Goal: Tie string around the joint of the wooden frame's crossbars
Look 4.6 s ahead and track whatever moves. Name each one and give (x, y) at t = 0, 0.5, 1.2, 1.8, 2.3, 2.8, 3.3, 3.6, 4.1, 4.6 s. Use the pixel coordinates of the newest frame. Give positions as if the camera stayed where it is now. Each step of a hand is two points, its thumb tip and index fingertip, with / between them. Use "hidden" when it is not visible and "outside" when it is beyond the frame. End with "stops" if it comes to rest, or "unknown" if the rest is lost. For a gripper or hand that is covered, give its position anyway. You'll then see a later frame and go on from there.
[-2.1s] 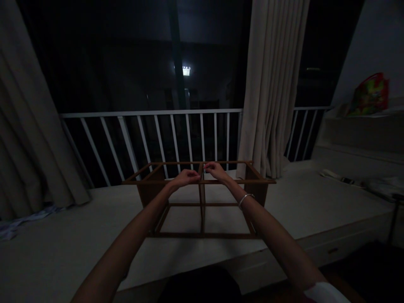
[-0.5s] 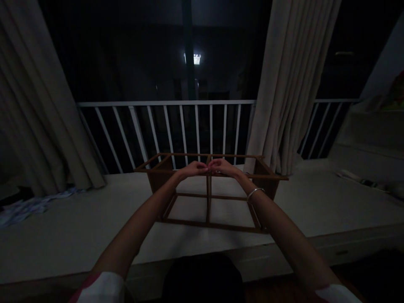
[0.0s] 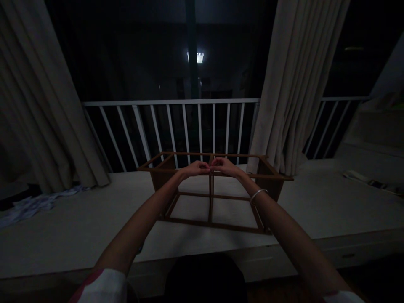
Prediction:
left hand: (210, 171)/(210, 172) (210, 170)/(210, 172) (208, 169)/(207, 163) (207, 166)/(204, 169) (205, 163)/(205, 168) (208, 168)/(208, 169) (208, 168)/(210, 168) (208, 170)/(212, 168) stops

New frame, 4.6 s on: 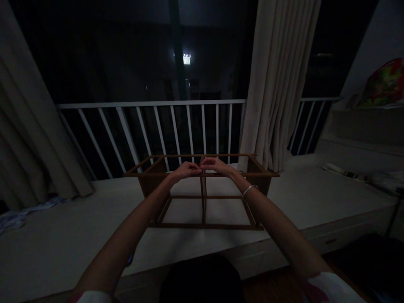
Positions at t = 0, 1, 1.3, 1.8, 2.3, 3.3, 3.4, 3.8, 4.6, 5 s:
left hand: (201, 171)/(201, 172) (201, 174)/(202, 172) (199, 171)/(200, 172) (198, 170)/(203, 163) (194, 169)/(199, 169) (196, 167)/(200, 168) (197, 168)/(201, 167) (200, 172)/(202, 170) stops

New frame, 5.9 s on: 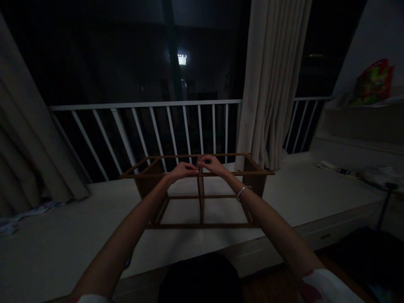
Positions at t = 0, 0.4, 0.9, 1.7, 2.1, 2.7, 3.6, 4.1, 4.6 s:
left hand: (198, 173)/(198, 172) (197, 173)/(197, 172) (188, 161)/(190, 166) (194, 165)/(195, 167) (198, 164)/(198, 166) (199, 164)/(198, 166) (197, 165)/(198, 166) (197, 163)/(198, 166) (197, 167)/(200, 166)
right hand: (201, 164)/(201, 163) (199, 169)/(199, 169) (199, 169)/(198, 170) (199, 170)/(199, 171) (202, 167)/(202, 170) (204, 166)/(206, 169) (204, 166)/(202, 167) stops

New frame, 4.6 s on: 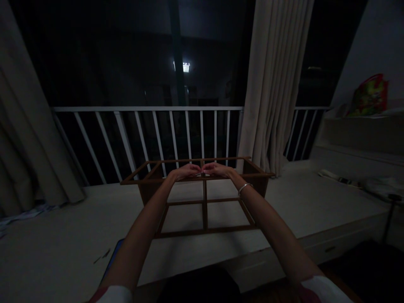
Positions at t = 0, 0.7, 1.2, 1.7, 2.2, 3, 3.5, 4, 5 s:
right hand: (207, 173)/(203, 172) (207, 174)/(204, 172) (209, 161)/(206, 164) (209, 168)/(208, 170) (209, 175)/(207, 173) (208, 172)/(207, 168) (208, 173)/(207, 172) stops

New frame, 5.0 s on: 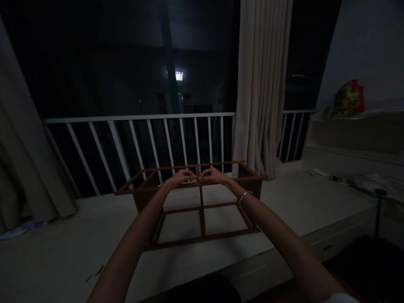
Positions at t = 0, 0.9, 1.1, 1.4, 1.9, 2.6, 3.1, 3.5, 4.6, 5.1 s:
right hand: (203, 180)/(200, 179) (203, 180)/(201, 180) (203, 181)/(201, 180) (204, 181)/(201, 181) (207, 174)/(203, 173) (205, 172)/(204, 172) (204, 175)/(204, 175) (203, 176)/(204, 177) (204, 181)/(199, 178) (204, 181)/(198, 177)

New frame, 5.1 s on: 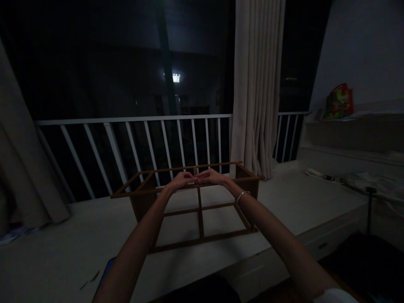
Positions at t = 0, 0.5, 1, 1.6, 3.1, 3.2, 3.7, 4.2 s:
right hand: (201, 182)/(196, 178) (201, 182)/(198, 179) (202, 182)/(198, 180) (201, 184)/(198, 181) (204, 173)/(201, 175) (204, 174)/(201, 176) (203, 179)/(200, 178) (203, 178)/(203, 178)

